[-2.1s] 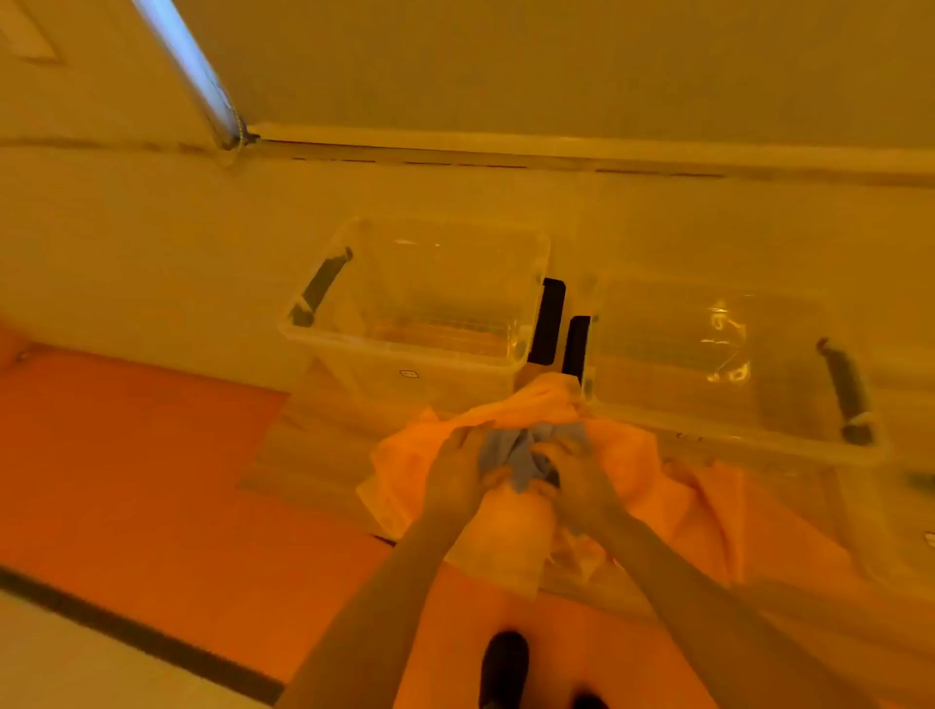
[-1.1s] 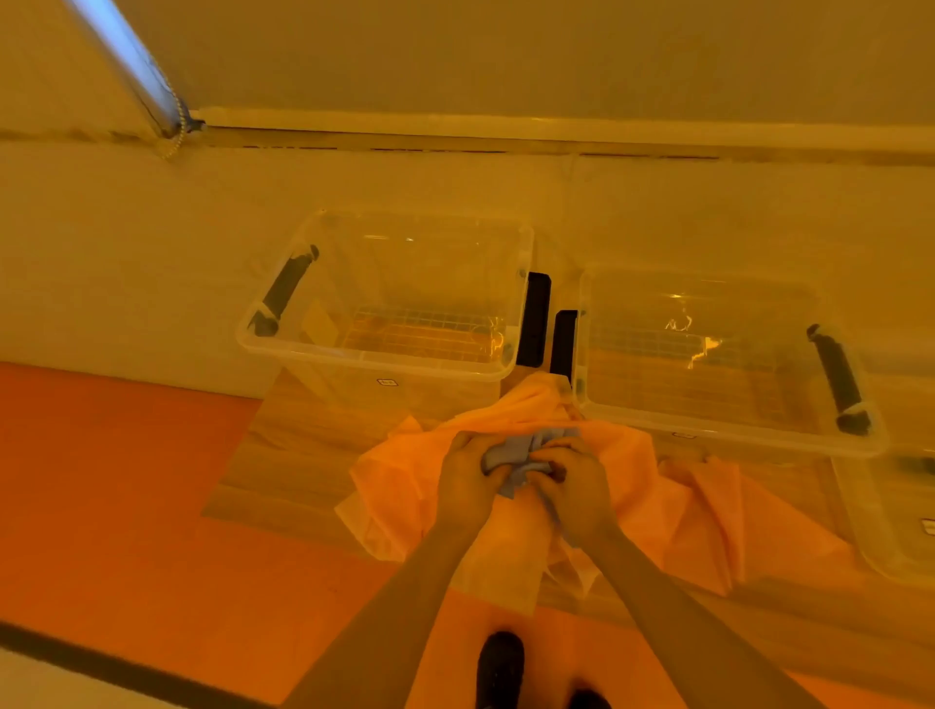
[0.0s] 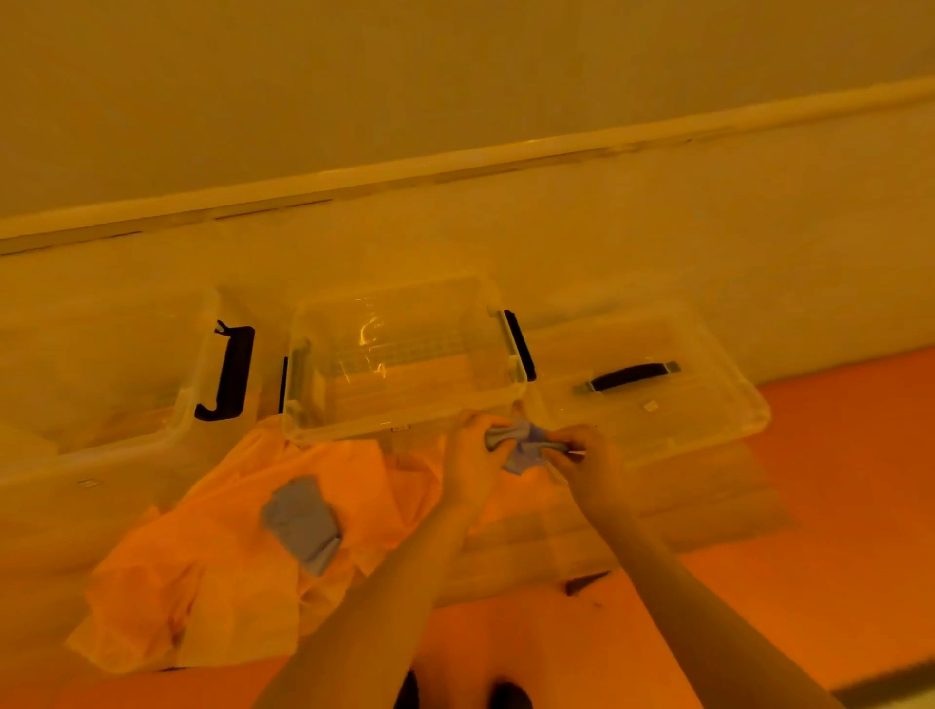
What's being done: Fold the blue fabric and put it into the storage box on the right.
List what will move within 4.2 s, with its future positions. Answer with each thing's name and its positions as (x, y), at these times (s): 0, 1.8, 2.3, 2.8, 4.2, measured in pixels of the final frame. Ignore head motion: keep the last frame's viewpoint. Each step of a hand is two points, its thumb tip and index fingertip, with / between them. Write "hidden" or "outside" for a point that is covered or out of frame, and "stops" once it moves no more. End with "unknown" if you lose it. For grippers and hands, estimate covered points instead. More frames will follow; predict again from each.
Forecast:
blue fabric strip: (526, 446) (542, 504) stops
blue fabric strip: (302, 522) (305, 518) (315, 522) (330, 510) (539, 464)
left hand: (508, 445)/(506, 427) (303, 535)/(288, 516) (254, 533)/(273, 524) (286, 517)/(279, 498) (530, 460)/(538, 442)
right hand: (545, 451)/(549, 449) (369, 526)/(372, 500) (313, 535)/(320, 518) (332, 520)/(334, 496) (561, 467)/(566, 447)

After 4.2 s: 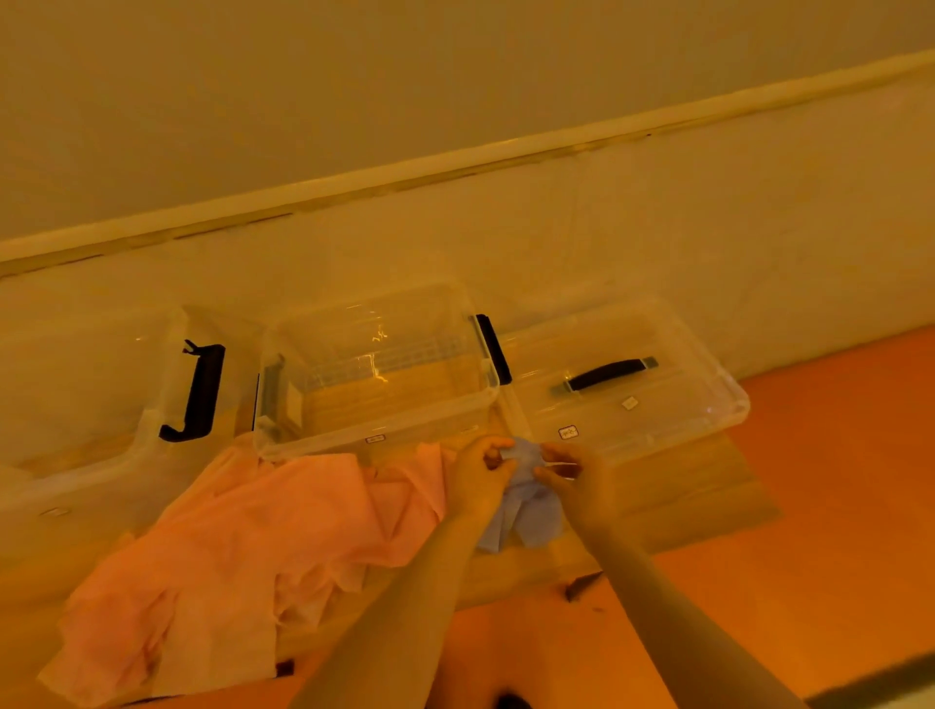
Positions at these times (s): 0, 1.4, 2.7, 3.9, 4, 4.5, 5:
blue fabric strip: (523, 468) (523, 490) (523, 490) (512, 490) (514, 492) (500, 498) (494, 484)
pink fabric piece: (421, 490) (431, 499) (265, 531) (297, 530) stops
left hand: (506, 464)/(513, 446) (420, 503)/(424, 473) (199, 539)/(191, 516) (509, 545)/(498, 525) (503, 537)/(497, 519) (484, 506)/(474, 472) (468, 482)/(477, 470)
right hand: (536, 470)/(541, 449) (470, 512)/(467, 497) (327, 527)/(331, 501) (536, 528)/(536, 508) (534, 528)/(533, 506) (501, 530)/(496, 514) (504, 489)/(500, 479)

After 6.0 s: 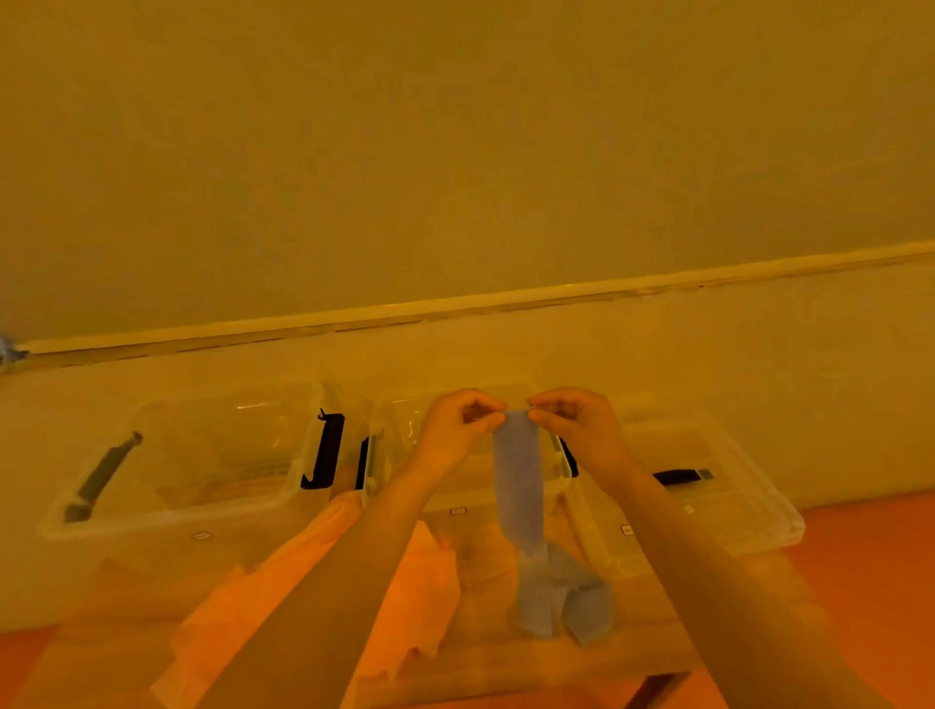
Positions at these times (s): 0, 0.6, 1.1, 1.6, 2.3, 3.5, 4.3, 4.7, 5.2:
blue fabric strip: (519, 479) (461, 440) (427, 432) (410, 427) (417, 427) (404, 425) (410, 425) (410, 418) (419, 432)
left hand: (498, 418)/(498, 411) (447, 378)/(450, 368) (408, 367)/(414, 361) (394, 366)/(404, 353) (401, 361)/(404, 363) (403, 364)/(405, 358) stops
right hand: (533, 413)/(529, 402) (475, 374)/(471, 368) (437, 363)/(431, 358) (428, 355)/(417, 353) (424, 363)/(419, 362) (417, 362)/(416, 355) (425, 361)/(425, 351) (424, 358)/(421, 348) (425, 364)/(425, 343)

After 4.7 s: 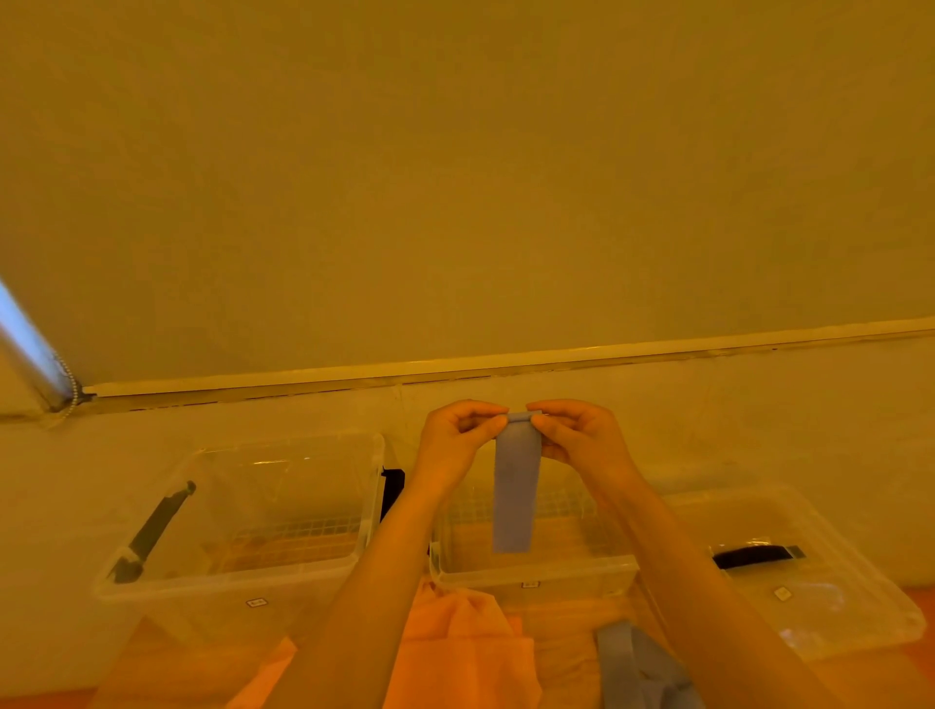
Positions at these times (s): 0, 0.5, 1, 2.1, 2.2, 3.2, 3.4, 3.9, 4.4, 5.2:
blue fabric strip: (516, 481) (527, 497) (544, 491) (552, 501) (551, 502) (547, 492) (517, 487) (532, 474) (553, 477) (532, 466)
left hand: (503, 416)/(504, 407) (503, 419)/(507, 413) (507, 418)/(515, 413) (515, 424)/(523, 419) (516, 429)/(524, 420) (514, 432)/(520, 426) (514, 430)/(521, 425) (523, 424)/(527, 414) (532, 430)/(532, 418) (521, 423)/(524, 413)
right hand: (531, 416)/(527, 406) (534, 423)/(533, 401) (538, 427)/(535, 411) (548, 435)/(548, 419) (550, 437)/(550, 421) (542, 441)/(541, 426) (541, 435)/(541, 418) (548, 423)/(548, 416) (556, 426)/(554, 418) (549, 423)/(551, 417)

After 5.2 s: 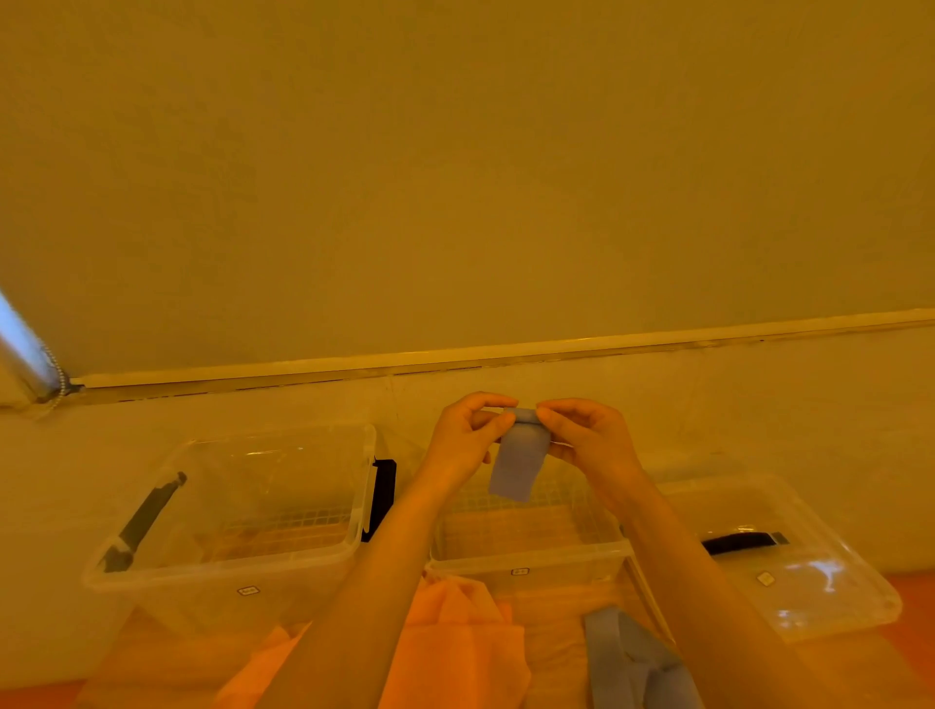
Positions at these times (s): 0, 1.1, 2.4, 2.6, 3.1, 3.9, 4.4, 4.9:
blue fabric strip: (520, 453) (527, 441) (531, 443) (531, 448) (533, 444) (539, 440) (535, 426) (527, 430)
right hand: (537, 411)/(539, 405) (535, 409)/(537, 399) (536, 430)/(541, 403) (536, 430)/(542, 405) (544, 424)/(546, 405) (547, 418)/(548, 405) (547, 411)/(547, 401) (539, 429)/(541, 413)

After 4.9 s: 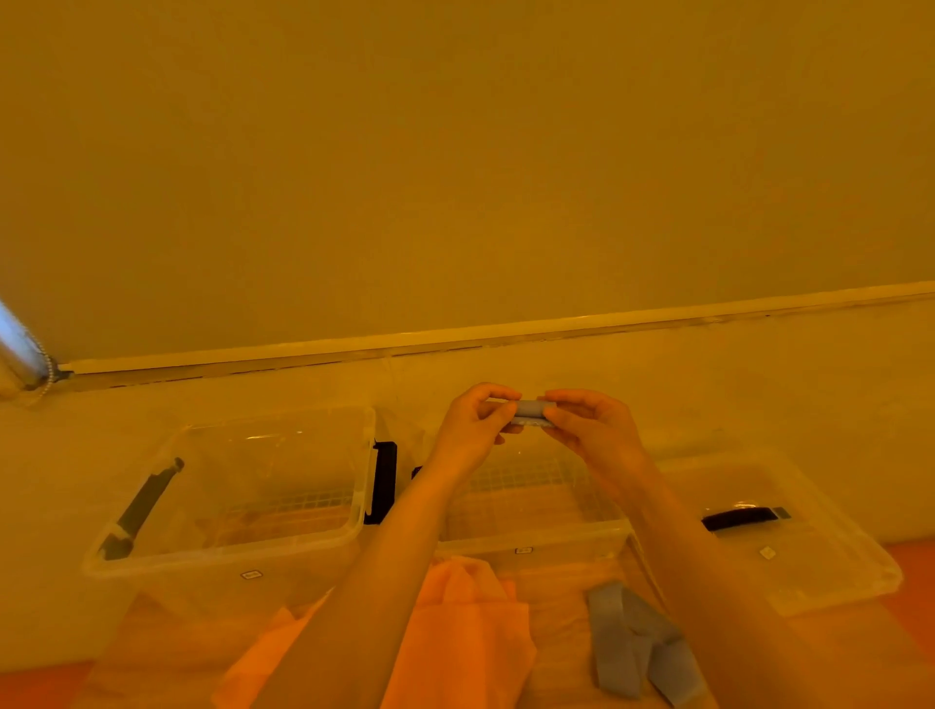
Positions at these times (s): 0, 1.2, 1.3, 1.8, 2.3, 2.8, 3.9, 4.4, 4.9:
blue fabric strip: (638, 643) (638, 643) (638, 643) (638, 643) (638, 643) (638, 643) (620, 630) stops
blue fabric strip: (532, 411) (495, 460) (494, 465) stops
left hand: (513, 401)/(518, 394) (487, 456)/(485, 455) (485, 463)/(484, 461) (487, 474)/(484, 465) (483, 470)/(480, 460) (494, 464)/(492, 450) (595, 661)/(582, 632) (609, 688)/(591, 659) (605, 633)/(598, 611)
right hand: (544, 409)/(546, 393) (503, 458)/(504, 452) (502, 463)/(503, 457) (505, 467)/(507, 464) (507, 465)/(508, 463) (528, 450)/(528, 450) (641, 667)/(638, 667) (656, 686)/(639, 662) (645, 634)/(635, 610)

